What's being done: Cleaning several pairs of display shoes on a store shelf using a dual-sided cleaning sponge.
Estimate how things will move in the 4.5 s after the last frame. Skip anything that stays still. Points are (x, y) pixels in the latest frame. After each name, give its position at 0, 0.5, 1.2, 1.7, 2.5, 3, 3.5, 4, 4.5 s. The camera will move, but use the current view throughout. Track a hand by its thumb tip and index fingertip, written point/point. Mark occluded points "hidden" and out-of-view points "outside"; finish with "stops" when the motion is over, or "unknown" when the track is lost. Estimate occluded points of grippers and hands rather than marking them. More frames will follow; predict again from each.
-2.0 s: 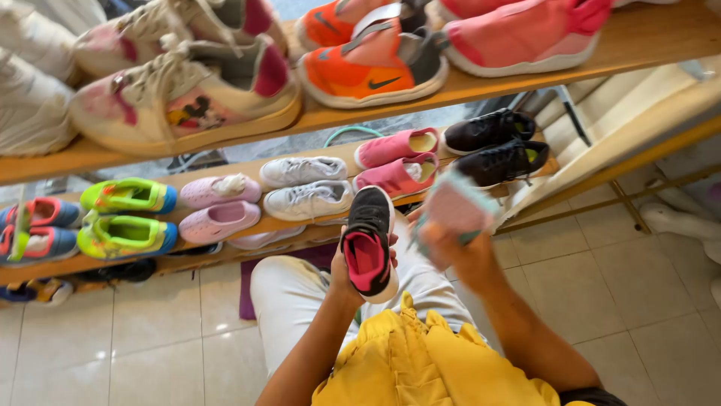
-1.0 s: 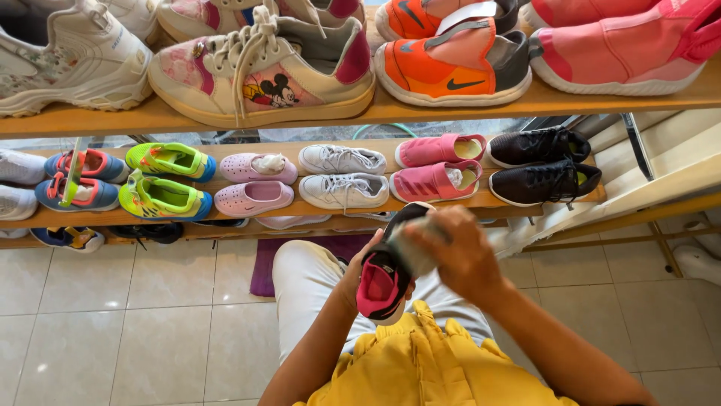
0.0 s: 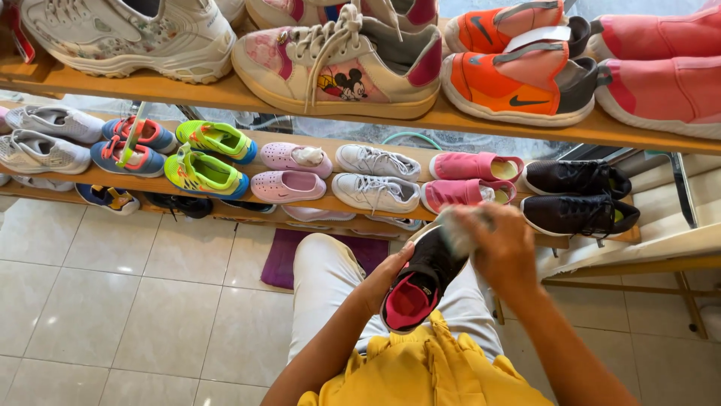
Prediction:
dual-sided cleaning sponge: (458, 232) (447, 249) (462, 220) (415, 252) (397, 298) (453, 212) (420, 238) (457, 200) (457, 240)
black and pink Nike sneaker: (422, 276) (413, 283) (413, 263) (417, 284) (383, 238) (389, 258) (400, 283) (402, 273) (416, 272)
left hand: (408, 245)/(434, 261) (407, 243)/(431, 255) (400, 242)/(419, 242) (412, 255)/(418, 245) (353, 227)/(392, 231) (378, 241)/(414, 255) (381, 239)/(413, 248) (381, 245)/(415, 258) (392, 251)/(398, 244)
right hand: (478, 242)/(458, 215) (467, 252)/(448, 225) (474, 235)/(467, 205) (444, 241)/(421, 222) (413, 307)/(398, 294) (467, 234)/(453, 208) (446, 243)/(428, 222) (463, 217)/(458, 192) (455, 247)/(439, 244)

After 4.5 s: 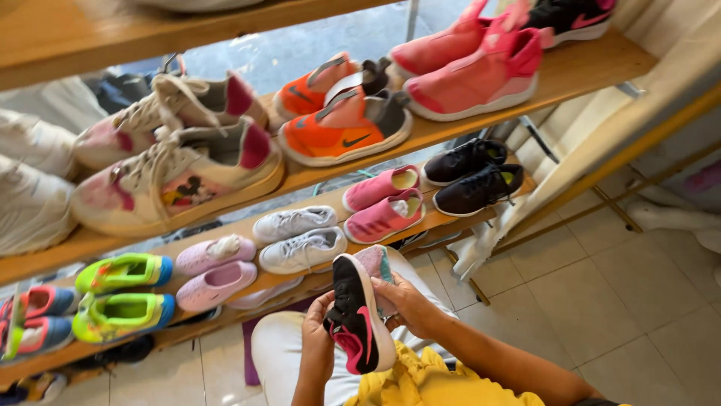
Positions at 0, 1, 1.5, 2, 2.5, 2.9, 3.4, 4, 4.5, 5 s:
dual-sided cleaning sponge: (377, 268) (373, 318) (390, 238) (365, 367) (400, 326) (521, 274) (673, 163) (634, 74) (628, 60) (621, 44)
black and pink Nike sneaker: (358, 314) (357, 293) (359, 324) (347, 304) (362, 285) (475, 238) (670, 115) (620, 84) (623, 67) (602, 88)
black and pink Nike sneaker: (570, 18) (570, 18) (570, 18) (570, 18) (570, 18) (570, 18) (570, 18) (570, 18) (532, 62) (601, 20)
left hand: (332, 303)/(337, 293) (331, 303)/(350, 293) (338, 321)/(379, 304) (329, 307)/(358, 295) (340, 285)/(359, 278) (426, 231)/(445, 231) (596, 149)/(639, 80) (580, 126)/(577, 68) (580, 116)/(568, 75) (575, 117)/(564, 77)
right hand: (375, 277)/(366, 278) (388, 303)/(367, 301) (406, 252)/(387, 226) (382, 336)/(357, 333) (402, 347)/(399, 288) (486, 286)/(498, 246) (671, 172)/(638, 148) (628, 98)/(661, 53) (549, 61)/(559, 43) (627, 42)/(655, 7)

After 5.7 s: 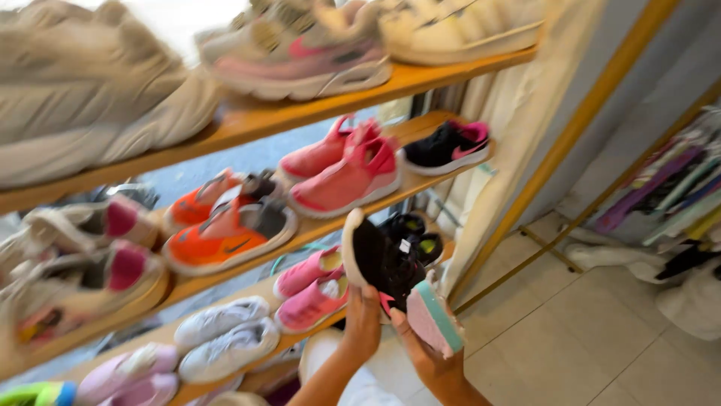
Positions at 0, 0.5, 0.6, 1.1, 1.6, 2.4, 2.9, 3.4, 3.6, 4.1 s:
dual-sided cleaning sponge: (434, 319) (369, 306) (304, 364) (310, 310) (255, 405) (300, 329) (320, 312) (277, 396) outside outside
black and pink Nike sneaker: (381, 262) (289, 371) (283, 381) (290, 383) (295, 373) (278, 391) (248, 391) (252, 389) (248, 390) (255, 363)
left hand: (370, 286)/(374, 262) (268, 373)/(308, 377) (259, 384)/(306, 394) (261, 391)/(297, 373) (289, 393)/(302, 369) (248, 393)/(296, 384) (230, 385)/(272, 374) (235, 385)/(263, 370) (224, 394)/(263, 371) (247, 395)/(246, 368)
right hand: (402, 319)/(414, 304) (366, 329)/(374, 273) (328, 351)/(313, 317) (333, 319)/(288, 303) (278, 384)/(241, 386) (318, 340)/(288, 321) (334, 331)/(314, 302) (296, 404)/(267, 382) outside (292, 403)/(254, 402)

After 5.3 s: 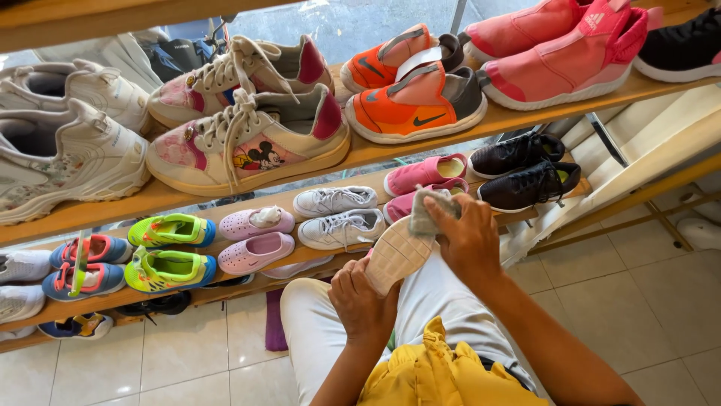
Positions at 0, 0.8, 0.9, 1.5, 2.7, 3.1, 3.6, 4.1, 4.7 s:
dual-sided cleaning sponge: (431, 212) (401, 268) (414, 260) (451, 235) (530, 269) outside outside outside outside
black and pink Nike sneaker: (400, 254) (401, 241) (398, 248) (372, 245) (462, 228) (716, 92) (657, 26) (633, 62) (686, 8)
left hand: (399, 278)/(365, 258) (399, 275)/(365, 256) (399, 277)/(366, 255) (389, 273)/(354, 263) (469, 279)/(460, 249) (583, 182)/(603, 150) (570, 134)/(585, 109) (552, 141)/(573, 110) (546, 141)/(571, 111)
right hand: (440, 230)/(426, 198) (419, 265)/(396, 253) (432, 260)/(412, 242) (465, 252)/(450, 218) (499, 267)/(524, 240) outside outside (697, 45)/(701, 16) outside

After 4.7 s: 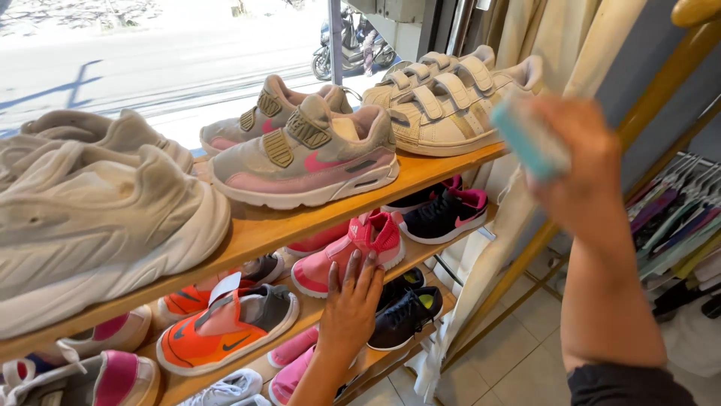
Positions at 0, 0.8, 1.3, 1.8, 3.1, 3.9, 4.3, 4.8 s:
dual-sided cleaning sponge: (530, 138) (580, 199) outside outside outside outside outside outside
white velcro sneaker with gold stripes: (453, 115) (495, 154) (345, 393) outside outside outside outside outside
left hand: (370, 295)/(377, 266) outside outside outside outside outside outside outside
right hand: (514, 153)/(518, 111) (532, 204)/(549, 200) outside/(399, 390) outside outside outside outside outside

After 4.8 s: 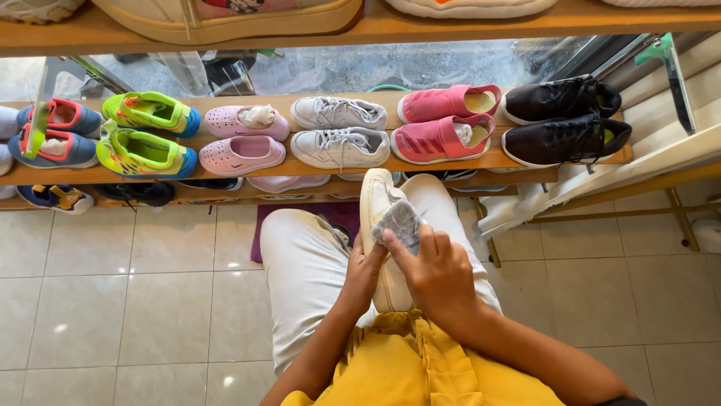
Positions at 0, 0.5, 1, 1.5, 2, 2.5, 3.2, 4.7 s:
dual-sided cleaning sponge: (398, 227) (378, 252) (411, 252) (454, 191) (480, 195) (471, 206) (453, 227) (475, 231)
white velcro sneaker with gold stripes: (385, 239) (363, 222) (379, 240) (375, 254) (402, 252) (448, 242) (467, 233) (448, 252)
left hand: (385, 239)/(385, 223) (346, 232)/(358, 222) (334, 223)/(372, 219) (353, 249)/(397, 247) (376, 249)/(399, 241) (443, 276)/(422, 221) (441, 274)/(409, 215) (427, 264)/(424, 245)
right hand: (413, 252)/(393, 225) (405, 277)/(381, 253) (425, 261)/(420, 248) (458, 213)/(459, 190) (477, 215)/(481, 197) (470, 231)/(481, 199) (475, 249)/(468, 225) (485, 237)/(477, 218)

